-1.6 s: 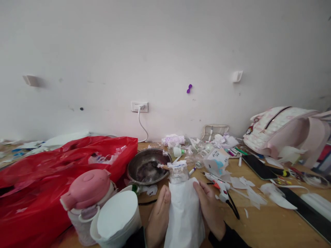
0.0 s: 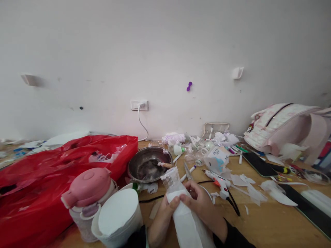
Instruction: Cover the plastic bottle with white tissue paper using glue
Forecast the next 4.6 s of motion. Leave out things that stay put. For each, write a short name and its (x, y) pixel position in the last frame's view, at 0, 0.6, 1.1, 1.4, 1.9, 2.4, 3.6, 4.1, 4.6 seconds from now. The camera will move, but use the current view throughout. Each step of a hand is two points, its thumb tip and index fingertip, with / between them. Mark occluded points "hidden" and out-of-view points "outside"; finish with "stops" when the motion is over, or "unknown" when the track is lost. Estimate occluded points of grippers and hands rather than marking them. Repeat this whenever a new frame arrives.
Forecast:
clear plastic bottle: (184, 212) (181, 215) (176, 214) (173, 215) (176, 214) (177, 215) (176, 215) (176, 219) (171, 216)
white tissue paper sheet: (187, 220) (180, 220) (179, 223) (175, 224) (178, 223) (180, 222) (173, 229) (173, 234) (172, 225)
left hand: (178, 196)/(184, 193) (171, 191)/(177, 182) (169, 189)/(175, 185) (167, 189)/(178, 187) (171, 189)/(179, 192) (169, 183)/(186, 194) unknown
right hand: (179, 194)/(181, 193) (179, 217)/(167, 194) (177, 199)/(170, 192) (179, 194)/(178, 204) (182, 190)/(182, 200) (204, 183)/(195, 190) (174, 247)/(166, 198) outside/(162, 207) (192, 190)/(182, 181)

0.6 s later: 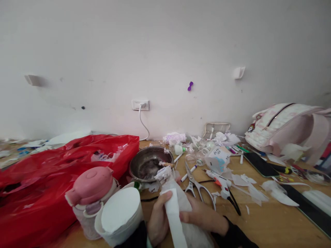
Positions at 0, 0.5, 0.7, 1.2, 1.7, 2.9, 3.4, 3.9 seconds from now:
clear plastic bottle: (182, 214) (178, 213) (174, 214) (177, 213) (179, 213) (177, 214) (177, 217) (173, 214)
white tissue paper sheet: (181, 219) (180, 221) (177, 222) (180, 221) (181, 220) (175, 228) (175, 232) (174, 223)
left hand: (172, 190)/(179, 182) (170, 188)/(176, 184) (169, 188)/(179, 186) (172, 188)/(181, 191) (171, 182)/(187, 193) unknown
right hand: (181, 216)/(168, 193) (179, 198)/(171, 191) (180, 193)/(179, 203) (184, 189)/(183, 199) (205, 183)/(196, 190) (176, 245)/(167, 196) outside/(164, 206) (193, 189)/(184, 180)

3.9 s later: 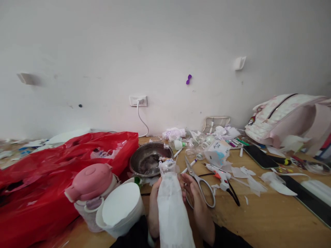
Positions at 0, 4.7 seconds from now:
wooden-handled glue brush: (162, 159) (199, 191)
right hand: (192, 182)/(183, 174) (208, 169)/(218, 184)

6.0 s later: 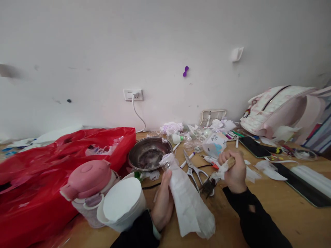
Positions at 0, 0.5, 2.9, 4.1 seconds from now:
clear plastic bottle: (187, 198) (185, 202) (180, 202) (182, 202)
white tissue paper sheet: (188, 205) (186, 209) (181, 210) (183, 210)
wooden-handled glue brush: (218, 175) (208, 169) (224, 185) (199, 183)
left hand: (171, 170)/(177, 169) (174, 171)/(184, 172) (172, 174)/(184, 177) (180, 178)/(183, 172)
right hand: (228, 149)/(233, 164) (210, 151)/(213, 163) (237, 212)/(227, 194) (193, 189)/(193, 188)

